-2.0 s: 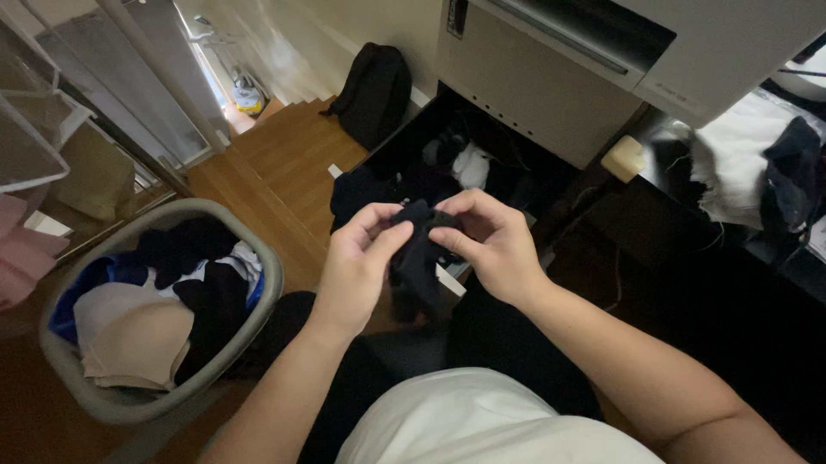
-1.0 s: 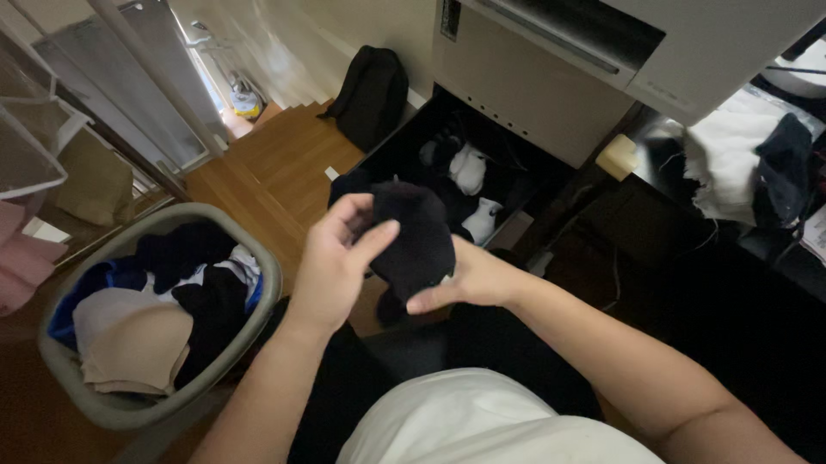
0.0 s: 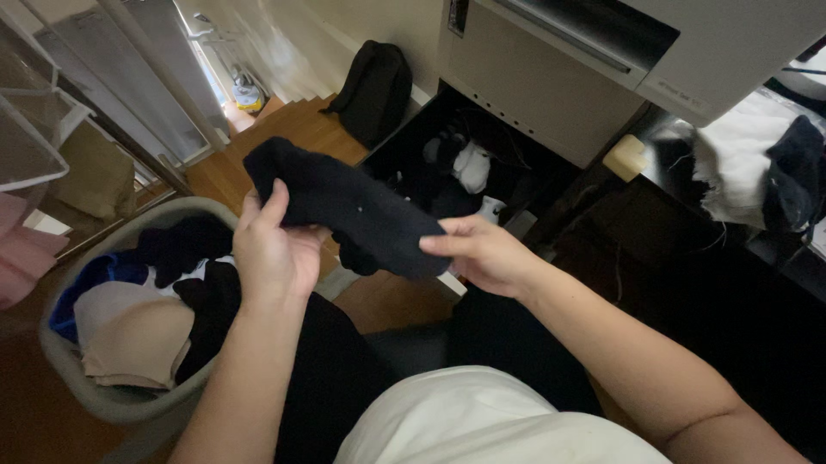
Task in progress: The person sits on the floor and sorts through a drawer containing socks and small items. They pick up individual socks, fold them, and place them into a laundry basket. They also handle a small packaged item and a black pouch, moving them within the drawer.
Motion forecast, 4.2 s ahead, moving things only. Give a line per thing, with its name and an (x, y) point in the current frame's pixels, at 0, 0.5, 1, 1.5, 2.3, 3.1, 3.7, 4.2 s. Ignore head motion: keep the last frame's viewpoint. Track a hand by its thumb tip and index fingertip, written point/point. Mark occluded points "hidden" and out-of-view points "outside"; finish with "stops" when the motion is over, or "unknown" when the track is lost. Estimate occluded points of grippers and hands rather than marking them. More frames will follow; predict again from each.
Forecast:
dark navy pair of socks: (348, 209) (348, 210) (351, 221) (361, 217) (443, 239) (413, 211) (420, 217) (434, 215)
left hand: (278, 183)/(285, 166) (264, 180)/(271, 162) (272, 180)/(277, 167) (308, 180)/(302, 160) (448, 305)/(469, 290) (396, 229)/(413, 208) (402, 223)/(397, 204) (441, 254)/(430, 216)
right hand: (427, 240)/(415, 244) (435, 241)/(429, 206) (437, 291)/(421, 264) (424, 272)/(436, 273) (457, 213)/(437, 199) (434, 238)/(427, 226) (446, 214)/(435, 210) (454, 208)/(432, 210)

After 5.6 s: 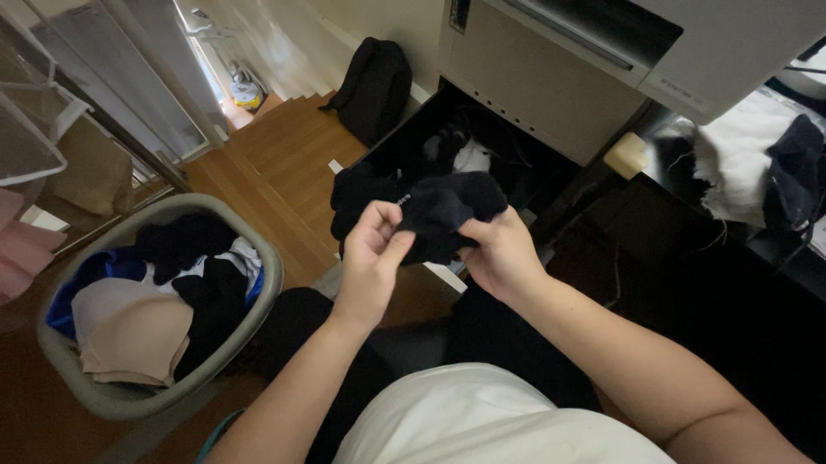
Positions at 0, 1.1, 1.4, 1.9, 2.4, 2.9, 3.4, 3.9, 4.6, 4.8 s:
dark navy pair of socks: (445, 215) (449, 230) (435, 237) (450, 234) (448, 264) (448, 231) (400, 220) (403, 222) (393, 274) (402, 270)
left hand: (411, 226)/(407, 222) (414, 281)/(437, 253) (446, 270)/(449, 251) (435, 262)/(437, 232) (395, 253)/(417, 238) (445, 260)/(437, 216) (403, 221)/(412, 208) (420, 230)/(423, 212) (397, 254)/(385, 261) (393, 240)/(385, 256)
right hand: (454, 216)/(454, 193) (462, 224)/(457, 199) (452, 231)/(440, 208) (466, 202)/(454, 199) (450, 245)/(437, 212) (452, 209)/(466, 191) (448, 237)/(450, 209) (457, 216)/(456, 203) (401, 272)/(388, 265) (407, 267)/(403, 247)

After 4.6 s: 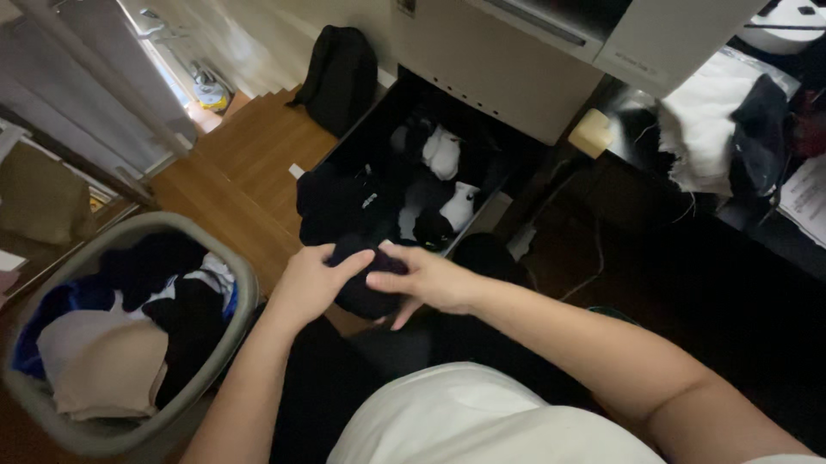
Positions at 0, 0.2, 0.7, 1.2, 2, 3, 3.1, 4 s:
dark navy pair of socks: (365, 278) (375, 273) (450, 157) hidden hidden hidden hidden hidden
left hand: (367, 257)/(358, 265) (361, 243)/(357, 259) (371, 260)/(369, 265) (366, 258)/(367, 261) (348, 260)/(333, 234) (376, 280)/(375, 240) stops
right hand: (370, 277)/(359, 269) (379, 270)/(375, 248) (450, 171)/(469, 150) (383, 189)/(402, 180) (391, 191)/(398, 202) (399, 261)/(391, 240) (390, 262)/(381, 243) (433, 214)/(427, 188)

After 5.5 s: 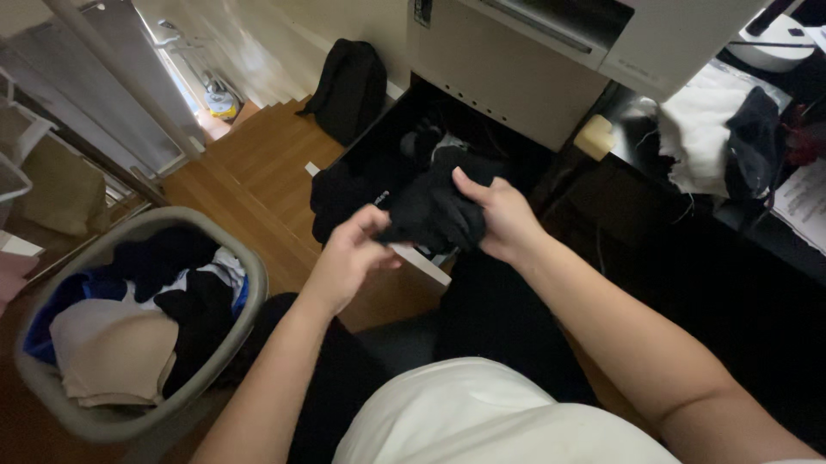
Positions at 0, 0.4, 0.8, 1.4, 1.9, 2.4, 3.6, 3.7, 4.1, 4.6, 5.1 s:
long black sock: (439, 209) (443, 208) (476, 211) (496, 164) (454, 193) (461, 186) (385, 229) (369, 241) (341, 257) (339, 258) (344, 263)
left hand: (391, 242)/(390, 234) (404, 271)/(410, 250) (459, 281)/(462, 286) (456, 283)/(449, 268) (429, 250)/(437, 241) (410, 236)/(413, 210) (369, 275)/(356, 272) (357, 273)/(345, 277) (325, 272)/(332, 272) stops
right hand: (458, 169)/(448, 177) (459, 168)/(451, 180) (511, 126)/(517, 121) (529, 112)/(518, 117) (520, 110)/(486, 114) (545, 101)/(511, 100) (390, 230)/(377, 236) (419, 193)/(408, 201) (395, 265)/(398, 256) (379, 287)/(381, 279) (380, 273)/(385, 269)

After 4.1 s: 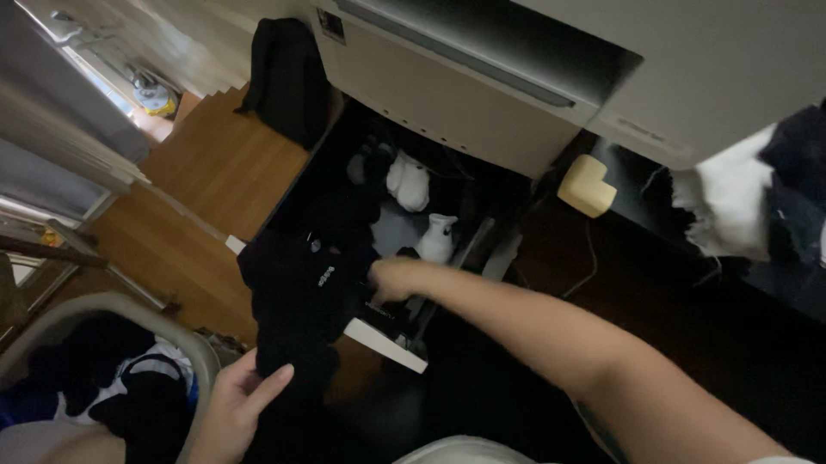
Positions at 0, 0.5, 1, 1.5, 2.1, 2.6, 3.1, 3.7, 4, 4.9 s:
long black sock: (302, 367) (300, 367) (308, 369) (317, 359) (317, 394) (313, 444) stops
black tag with clear pouch: hidden hidden hidden (413, 275) (472, 308) (414, 386) (406, 356) (400, 353) (383, 390) (351, 365)
small clear plastic packet: hidden hidden hidden (392, 247) (402, 284) (381, 324) (402, 310) (398, 314) (410, 327) (423, 345)
left hand: (291, 366)/(301, 358) (296, 367)/(306, 359) (296, 370)/(305, 358) (314, 368)/(315, 361) (327, 327)/(337, 314) (350, 333)/(362, 338) (339, 354)/(347, 365) (338, 352)/(336, 343) (354, 370)/(359, 366) (310, 338)/(304, 345)
right hand: (378, 306)/(381, 291) (365, 320)/(367, 307) (363, 307)/(369, 299) (388, 248)/(383, 243) (431, 257)/(424, 255) (405, 349)/(387, 325) (415, 330)/(387, 297) (407, 322)/(388, 296) (392, 365)/(388, 356) (412, 334)/(400, 340)

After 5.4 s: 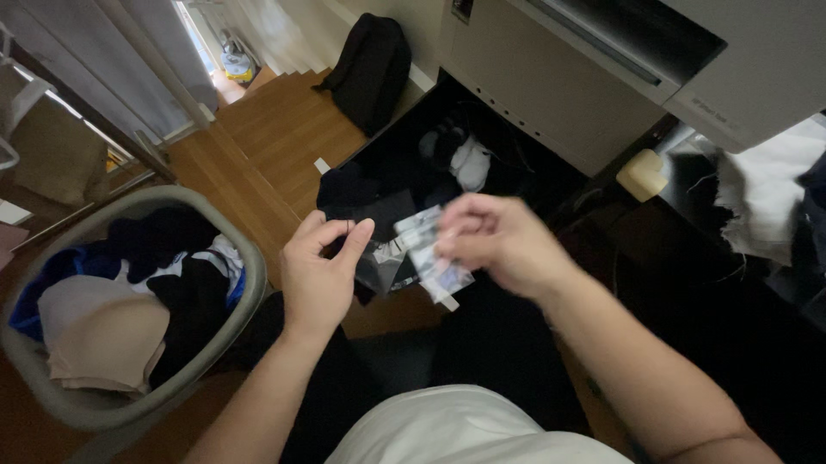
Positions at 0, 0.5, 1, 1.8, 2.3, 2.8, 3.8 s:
black tag with clear pouch: (385, 242) (392, 251) (393, 250) (519, 141) (502, 153) (427, 200) (393, 228)
small clear plastic packet: (432, 253) (409, 272) (424, 252) (528, 166) (513, 174) (445, 219) (411, 235)
left hand: (371, 225)/(356, 229) (388, 232)/(376, 234) (375, 227)/(372, 234) (406, 268)/(419, 238) (451, 234)/(461, 219) (414, 220)/(406, 204) (409, 230)/(411, 204)
right hand: (445, 245)/(443, 232) (400, 275)/(402, 272) (413, 257)/(430, 251) (517, 166)/(516, 142) (503, 177)/(501, 157) (448, 218)/(444, 201) (423, 242)/(425, 209)

